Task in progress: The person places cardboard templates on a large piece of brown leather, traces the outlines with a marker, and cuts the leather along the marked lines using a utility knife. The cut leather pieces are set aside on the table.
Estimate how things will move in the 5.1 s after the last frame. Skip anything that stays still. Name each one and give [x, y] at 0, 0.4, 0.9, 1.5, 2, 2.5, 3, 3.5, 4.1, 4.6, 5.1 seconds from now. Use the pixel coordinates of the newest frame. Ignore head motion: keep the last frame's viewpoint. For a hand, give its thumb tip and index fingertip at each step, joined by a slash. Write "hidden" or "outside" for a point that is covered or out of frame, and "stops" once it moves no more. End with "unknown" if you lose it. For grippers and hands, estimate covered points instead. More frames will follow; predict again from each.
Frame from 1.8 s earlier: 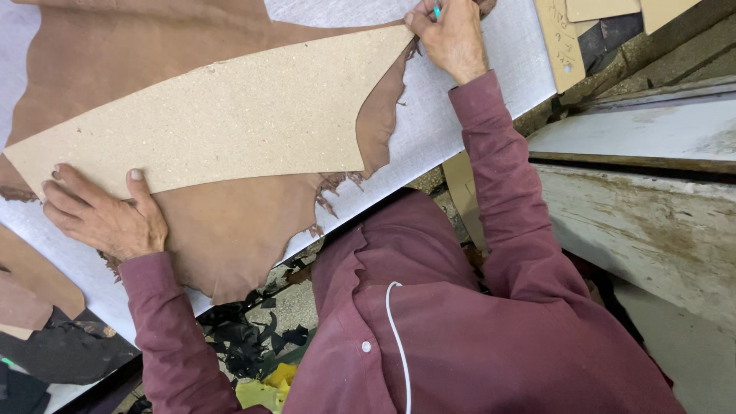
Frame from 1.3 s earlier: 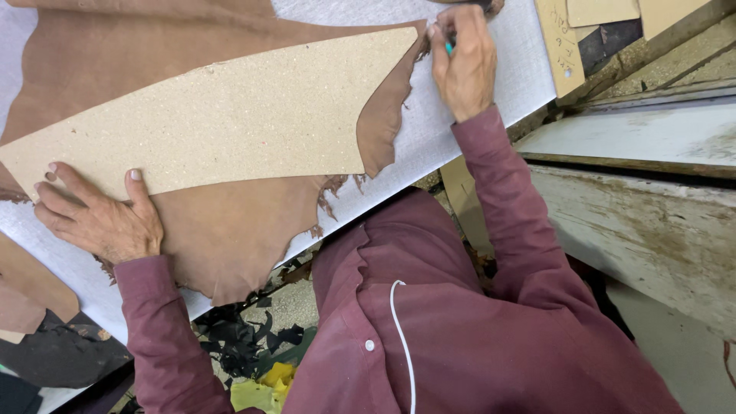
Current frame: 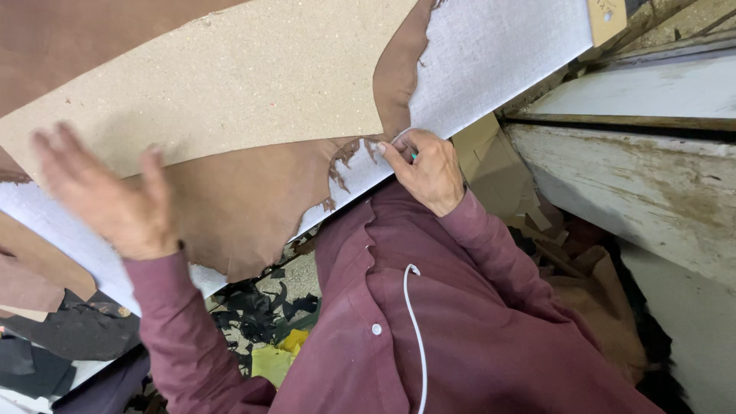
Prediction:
long curved cardboard template: [219, 86] [214, 93] [216, 92] [216, 91] [225, 82] [229, 99] [262, 76] [230, 82] [239, 89] [238, 91] [252, 87]
teal utility knife: [413, 155] [421, 146] [377, 181] [365, 181] outside outside [429, 24] [450, 6] [455, 62] [446, 63] [449, 59]
large brown leather hide: [230, 184] [180, 195] [169, 194] [167, 192] [148, 3] outside [176, 187] stops
left hand: [162, 156]/[71, 130] [359, 98]/[297, 36] [365, 95]/[303, 32] [359, 91]/[306, 31] [348, 99]/[297, 41] [346, 119]/[305, 56] [265, 118]/[206, 78] [121, 194]/[77, 182] [103, 211]/[66, 199] [93, 207]/[52, 193] [100, 185]/[53, 179]
right hand: [387, 146]/[400, 146] [390, 137]/[401, 143] [352, 171]/[366, 151] [344, 175]/[346, 174] outside outside [408, 19]/outside [423, 16]/outside [451, 47]/[444, 7] [449, 55]/[433, 7] [450, 51]/[432, 13]

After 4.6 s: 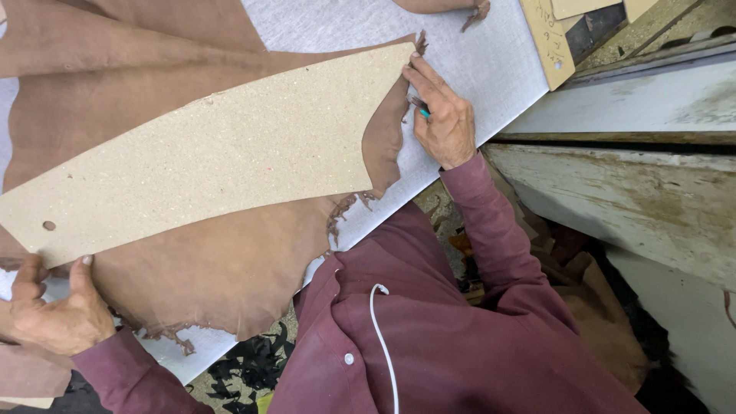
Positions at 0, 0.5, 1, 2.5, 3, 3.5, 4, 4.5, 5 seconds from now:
long curved cardboard template: [230, 149] [246, 144] [252, 126] [324, 17] [342, 61] [327, 119] [264, 139] [230, 130] [301, 79]
teal utility knife: [424, 112] [426, 107] [433, 89] hidden [454, 125] [358, 207] [410, 176] [423, 129] [513, 138]
left hand: [88, 276]/[45, 267] [95, 254]/[47, 253] [65, 259]/[27, 251] unknown
right hand: [425, 103]/[408, 66] [426, 99]/[407, 69] [435, 87]/[414, 57] [354, 51]/outside [442, 76]/[438, 70] [345, 172]/[350, 177] [409, 135]/[412, 144] [396, 121]/[402, 120] [526, 104]/[515, 109]

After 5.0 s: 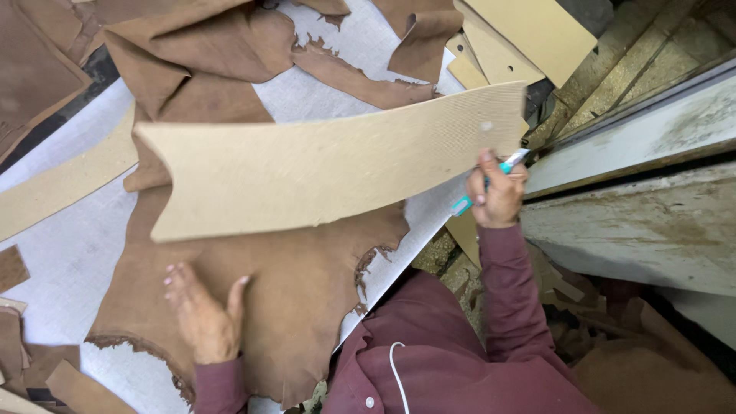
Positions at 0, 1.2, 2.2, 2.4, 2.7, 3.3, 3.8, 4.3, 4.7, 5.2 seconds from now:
long curved cardboard template: [316, 173] [359, 35] stops
teal utility knife: [490, 182] [497, 33] hidden hidden hidden [612, 36] [633, 47] [560, 34] outside [429, 54]
cardboard template with handwritten label: [535, 34] outside [520, 45] [521, 45] [525, 39] [520, 21] [540, 11] [518, 12] outside outside
dark brown leather offcut: [416, 34] [416, 34] [416, 34] [416, 34] [416, 34] [416, 34] [416, 34] [416, 34] outside [348, 41]
left hand: [242, 280]/[178, 265] [349, 189]/[298, 167] [446, 223]/[396, 193] [392, 240]/[332, 227] [433, 252]/[374, 225] [366, 226]/[314, 208] [374, 229]/[322, 206] [336, 213]/[293, 192] [328, 219]/[289, 200] [330, 225]/[293, 206]
right hand: [490, 154]/[484, 160] [479, 32]/[486, 15] [523, 59]/[540, 61] [534, 63]/[546, 68] [552, 54]/[565, 59] [587, 44]/[592, 47] [608, 54]/[612, 55] [535, 38]/[545, 20] outside [402, 62]/[388, 54]

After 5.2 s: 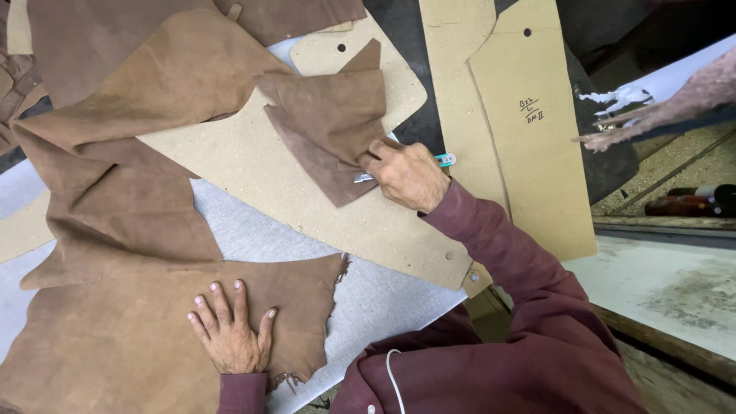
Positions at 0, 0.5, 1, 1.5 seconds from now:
teal utility knife: [414, 167] [501, 89] [455, 155] outside
large brown leather hide: [144, 276] [144, 276] [208, 276] [148, 250]
dark brown leather offcut: [331, 127] [426, 90] [382, 103] [384, 108]
left hand: [273, 309]/[239, 282] [266, 302]/[249, 280] [171, 141]/[157, 96] [216, 209]/[196, 186]
right hand: [383, 167]/[368, 156] [484, 88]/[482, 71] [452, 163]/[431, 147] outside

